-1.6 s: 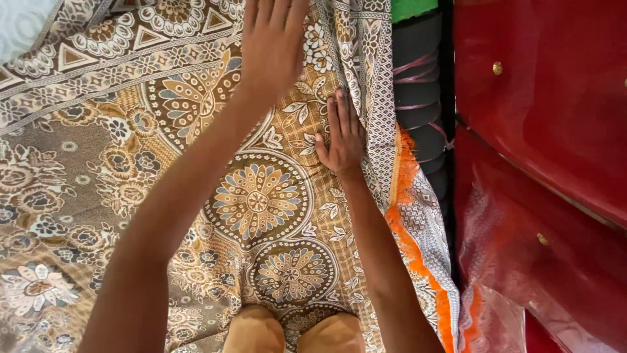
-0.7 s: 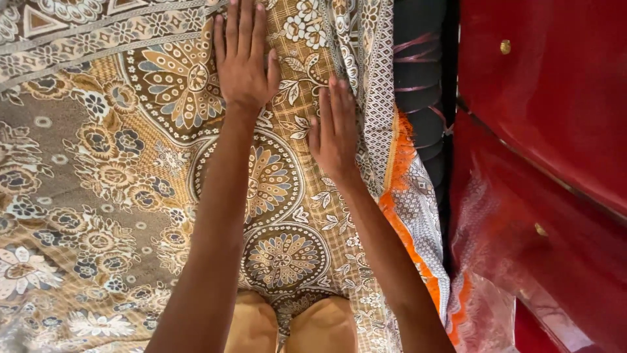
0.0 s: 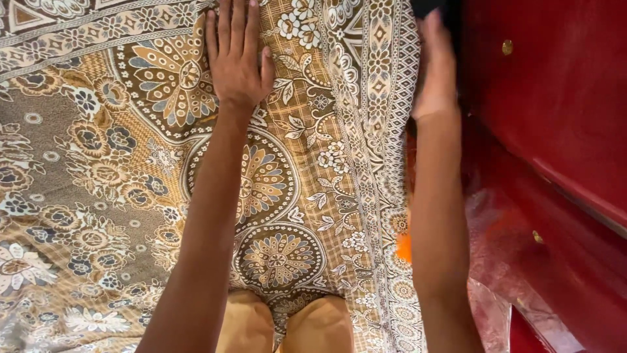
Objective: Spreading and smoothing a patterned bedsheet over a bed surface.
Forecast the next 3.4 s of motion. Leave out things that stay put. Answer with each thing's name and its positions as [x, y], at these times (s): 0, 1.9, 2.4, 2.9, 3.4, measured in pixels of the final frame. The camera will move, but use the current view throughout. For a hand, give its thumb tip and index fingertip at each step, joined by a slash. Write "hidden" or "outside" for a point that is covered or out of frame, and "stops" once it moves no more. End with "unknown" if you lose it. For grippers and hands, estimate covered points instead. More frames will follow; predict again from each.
brown floral patterned bedsheet with orange fringe: [181, 176] [175, 182] [182, 187] [191, 199] [166, 180]
left hand: [264, 44]/[251, 0] [267, 51]/[256, 7] [264, 51]/[255, 8] [232, 47]/[224, 1] [77, 9]/[82, 5]

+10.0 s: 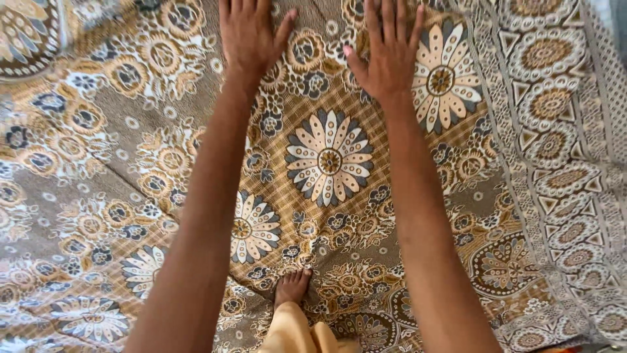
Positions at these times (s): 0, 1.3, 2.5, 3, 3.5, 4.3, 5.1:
brown floral patterned bedsheet with orange fringe: [313, 176] [314, 126] [285, 123] [236, 144] [218, 145] [198, 135] [211, 121]
right hand: [343, 47]/[369, 0] [366, 61]/[395, 12] [382, 57]/[410, 7] [322, 71]/[321, 30] [231, 79]/[224, 29] [230, 80]/[223, 31] [263, 70]/[232, 22]

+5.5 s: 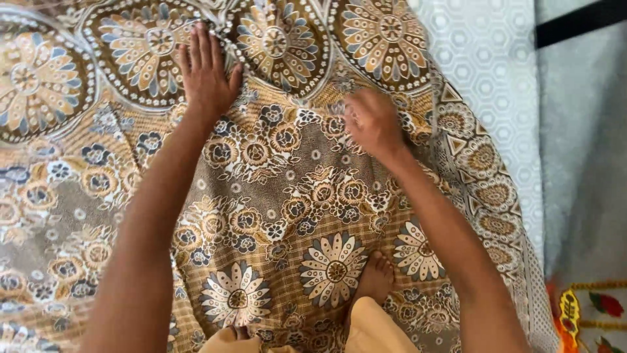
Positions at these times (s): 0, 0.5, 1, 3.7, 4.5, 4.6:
brown floral patterned bedsheet with orange fringe: [265, 181] [253, 184] [256, 191] [296, 156] [323, 134] [325, 135]
left hand: [240, 62]/[211, 32] [264, 60]/[257, 42] [302, 47]/[275, 35] [353, 100]/[351, 67] [347, 97]/[345, 67] [346, 98]/[343, 68]
right hand: [343, 117]/[340, 107] [391, 77]/[404, 66] [328, 160]/[311, 150] outside outside outside

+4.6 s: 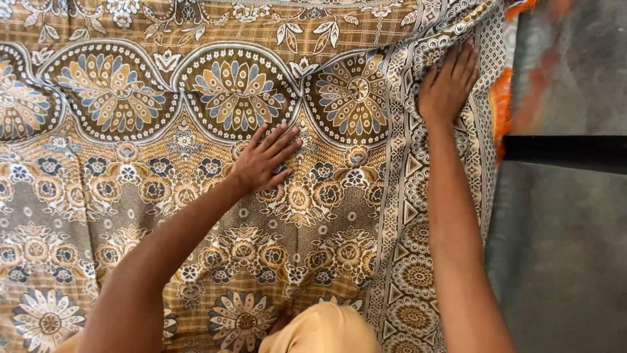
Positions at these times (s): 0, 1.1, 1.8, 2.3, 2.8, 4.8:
brown floral patterned bedsheet with orange fringe: [265, 201] [258, 147] [279, 112] [276, 80] [286, 60] [323, 84]
left hand: [293, 170]/[300, 139] [336, 16]/outside outside outside outside outside
right hand: [436, 63]/[460, 41] [436, 67]/[464, 46] [454, 56]/[483, 32] [456, 52]/[488, 37] [451, 51]/[483, 37] [431, 70]/[417, 60]

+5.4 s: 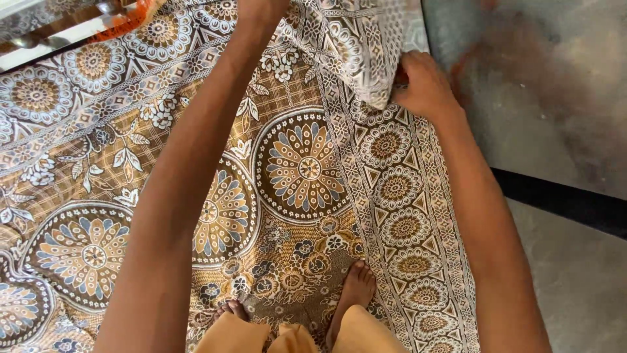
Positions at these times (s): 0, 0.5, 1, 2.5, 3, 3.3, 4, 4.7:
brown floral patterned bedsheet with orange fringe: [265, 181] [265, 181] [257, 182] [283, 161] [280, 168] [270, 164] [246, 163] [254, 164]
right hand: [395, 89]/[403, 72] [432, 49]/[432, 44] [422, 63]/[469, 51] [353, 40]/[372, 7] [355, 39]/[375, 7] [351, 36]/[371, 5] [342, 50]/[362, 19] [335, 80]/[357, 56]

